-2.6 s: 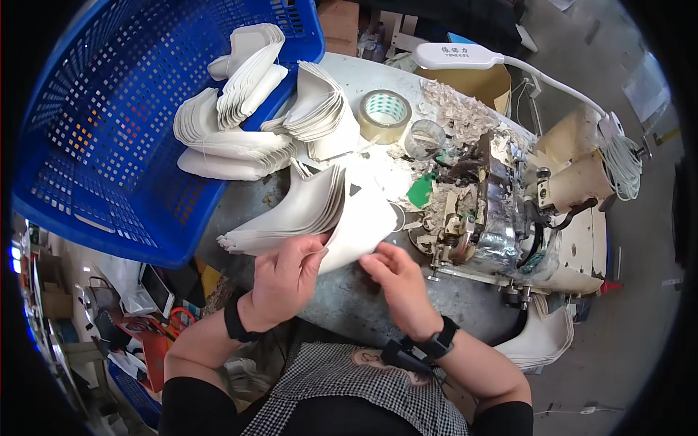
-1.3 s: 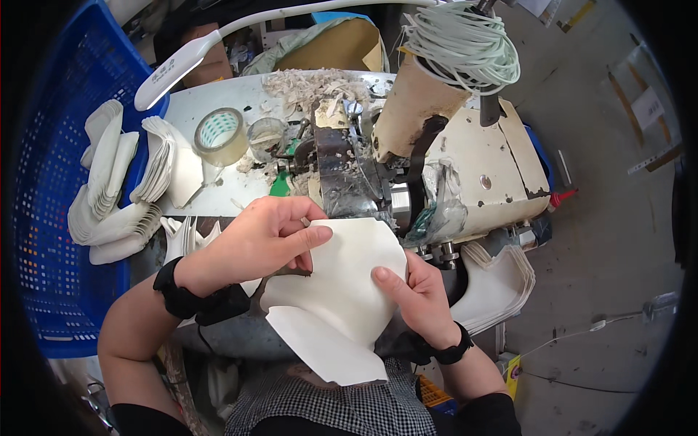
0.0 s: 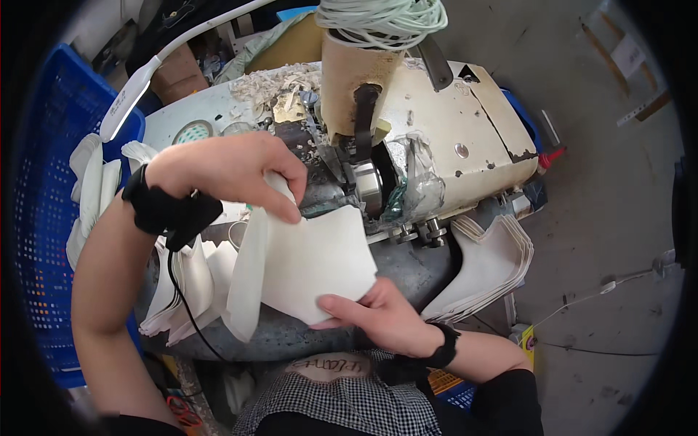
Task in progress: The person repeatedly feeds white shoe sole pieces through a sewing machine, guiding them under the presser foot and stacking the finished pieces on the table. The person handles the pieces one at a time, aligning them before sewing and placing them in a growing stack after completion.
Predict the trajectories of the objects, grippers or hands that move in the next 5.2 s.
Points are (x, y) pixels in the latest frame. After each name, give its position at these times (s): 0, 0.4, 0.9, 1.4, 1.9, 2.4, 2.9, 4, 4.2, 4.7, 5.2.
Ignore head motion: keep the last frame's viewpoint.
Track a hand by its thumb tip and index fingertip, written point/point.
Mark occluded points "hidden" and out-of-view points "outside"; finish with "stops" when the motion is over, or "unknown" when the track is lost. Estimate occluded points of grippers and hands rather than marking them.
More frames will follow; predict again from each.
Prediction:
white shoe upper piece: (300, 267) (290, 240) (375, 240) (413, 209) (390, 277) (341, 273) (342, 272) (315, 270) (300, 252) (299, 248) (339, 241)
left hand: (292, 219)/(285, 201) (296, 192)/(285, 176) (326, 181)/(319, 176) (337, 196)/(317, 199) (382, 242)/(375, 273) (341, 230)/(326, 255) (341, 226)/(325, 259) (284, 227)/(282, 222) (276, 214)/(272, 207) (293, 204)/(287, 195) (332, 183)/(326, 176)
right hand: (324, 300)/(306, 292) (311, 270)/(290, 260) (397, 244)/(398, 214) (428, 193)/(428, 171) (440, 324)/(455, 291) (386, 298)/(381, 276) (388, 293)/(382, 272) (340, 324)/(322, 322) (320, 309)/(301, 308) (292, 316)/(270, 300) (334, 322)/(326, 282)

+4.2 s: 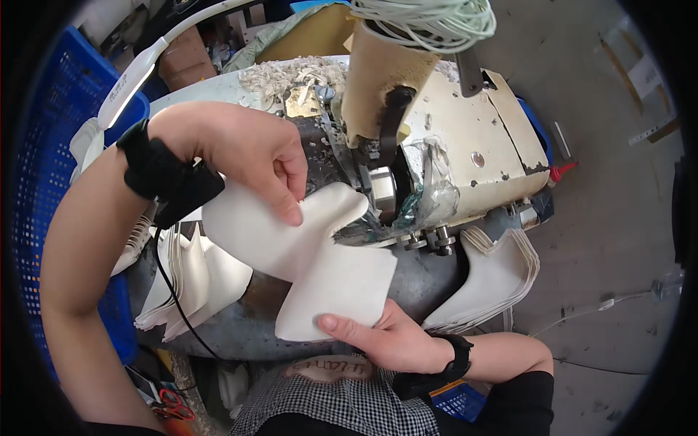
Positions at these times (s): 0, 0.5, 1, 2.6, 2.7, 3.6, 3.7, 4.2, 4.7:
white shoe upper piece: (308, 256) (306, 252) (349, 246) (355, 294) (356, 294) (570, 291) (545, 299) (505, 291) (513, 281)
left hand: (284, 214)/(280, 206) (303, 205)/(296, 194) (345, 185)/(339, 177) (309, 223)/(291, 253) (309, 220)/(290, 251) (455, 342)/(462, 280) (462, 341)/(472, 276) (463, 327)/(482, 276) (452, 318)/(481, 275)
right hand: (326, 318)/(305, 313) (297, 323)/(273, 304) (341, 333)/(333, 289) (354, 354)/(389, 361) (354, 352)/(389, 360) (568, 323)/(573, 313) (542, 321)/(546, 314) (487, 303)/(494, 290) (487, 302)/(496, 296)

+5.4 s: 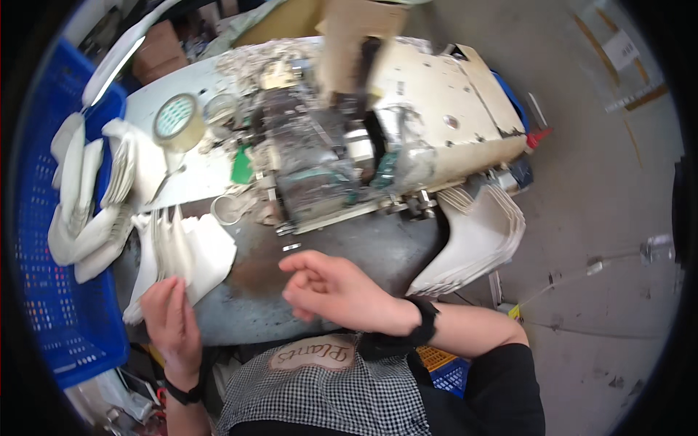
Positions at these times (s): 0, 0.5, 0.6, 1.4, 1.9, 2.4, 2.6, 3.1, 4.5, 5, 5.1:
white shoe upper piece: (207, 251) (208, 250) (215, 253) (314, 240) (349, 211) (382, 257) (363, 259) (279, 224) (351, 208) (379, 198) (389, 197)
left hand: (184, 302)/(182, 283) (185, 292)/(177, 287) (183, 295)/(176, 284) (290, 182)/(284, 187) (320, 164)/(304, 169) (343, 236)/(342, 227) (319, 239)/(316, 238) (271, 176)/(266, 161) (313, 150)/(304, 146) (306, 150)/(291, 156) (308, 152)/(292, 159)
right hand: (290, 297)/(284, 274) (226, 275)/(235, 268) (233, 272)/(234, 260) (358, 225)/(356, 221) (390, 200)/(390, 196) (436, 245)/(449, 228) (423, 256)/(436, 234) (306, 248)/(281, 241) (380, 223)/(377, 188) (406, 197)/(406, 171) (410, 192)/(410, 166)

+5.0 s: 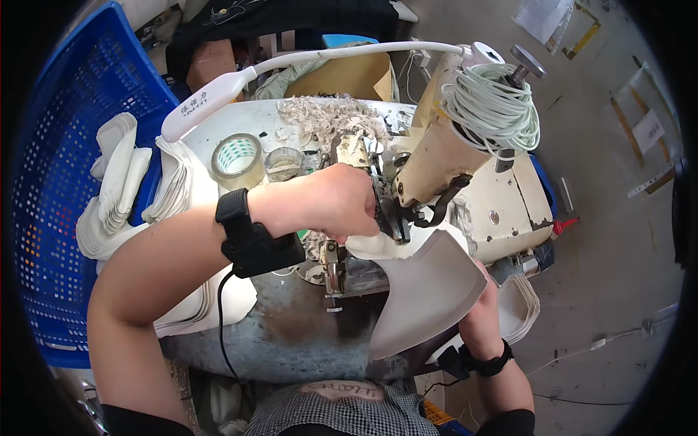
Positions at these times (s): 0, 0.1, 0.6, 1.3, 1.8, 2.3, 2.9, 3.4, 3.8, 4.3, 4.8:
white shoe upper piece: (425, 281) (434, 281) (473, 275) (403, 313) (434, 301) (380, 305) (359, 281) (434, 267) (491, 308) (391, 323) (552, 309)
left hand: (372, 231)/(355, 232) (373, 233)/(356, 235) (428, 267)/(394, 314) (387, 263)/(369, 281) (415, 254)/(399, 283) (352, 279)/(356, 268) (361, 231)/(353, 214) (379, 237)/(369, 246) (431, 320)/(411, 329) (369, 253)/(345, 266) (433, 352)/(429, 334)
right hand: (447, 283)/(450, 259) (452, 279)/(455, 255) (503, 285)/(514, 243) (417, 341)/(418, 329) (447, 323)/(448, 311) (394, 363)/(386, 346) (346, 323)/(342, 296) (454, 307)/(460, 297) (503, 359)/(515, 351) (396, 365)/(412, 347) (571, 349)/(579, 342)

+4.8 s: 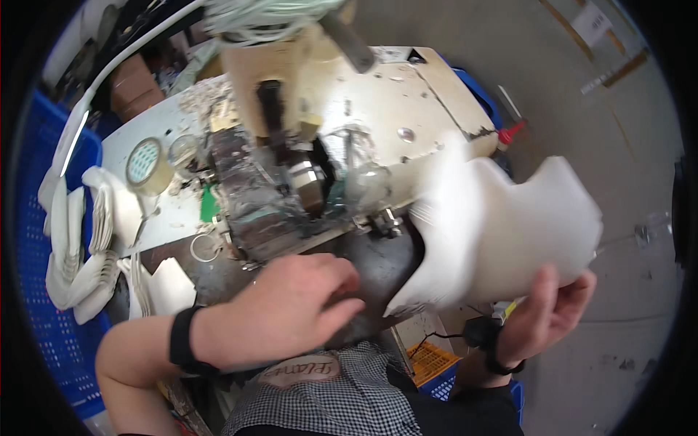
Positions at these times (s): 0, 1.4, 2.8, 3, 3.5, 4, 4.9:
white shoe upper piece: hidden (153, 304) (237, 341) (183, 390) (242, 293) (274, 250) (229, 261)
left hand: (358, 308)/(350, 287) (269, 310)/(262, 289) (151, 335)/(159, 281) (221, 338)/(204, 252) (234, 233)/(235, 242) (265, 206)/(257, 228) (227, 216)/(223, 201)
right hand: (548, 274)/(557, 263) (531, 269)/(533, 258) (319, 295)/(316, 259) (280, 332)/(262, 313) (302, 264)/(299, 255) (337, 232)/(338, 226) (263, 288)/(245, 279)

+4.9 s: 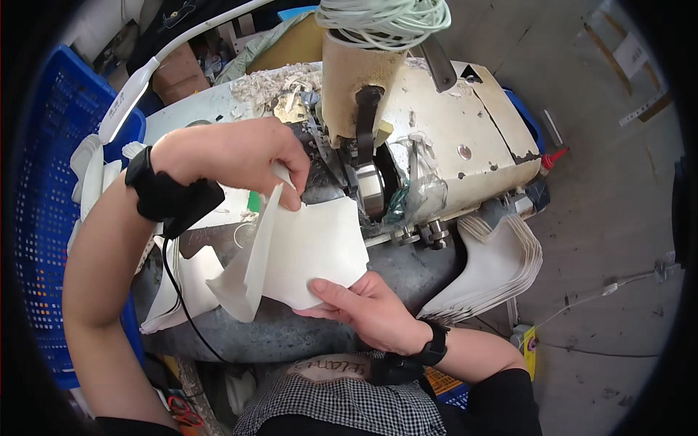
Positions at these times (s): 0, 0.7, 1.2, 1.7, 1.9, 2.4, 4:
white shoe upper piece: (294, 253) (320, 243) (381, 223) (421, 179) (405, 283) (349, 277) (370, 266)
left hand: (291, 208)/(286, 193) (326, 185)/(320, 174) (323, 191)/(317, 183) (362, 202)/(324, 227) (415, 228)/(412, 290) (346, 234)/(331, 259) (365, 218)/(355, 244)
right hand: (318, 284)/(297, 272) (357, 265)/(348, 244) (405, 234)/(414, 202) (463, 198)/(468, 166) (487, 302)/(504, 275) (391, 297)/(383, 282) (421, 272)/(418, 255)

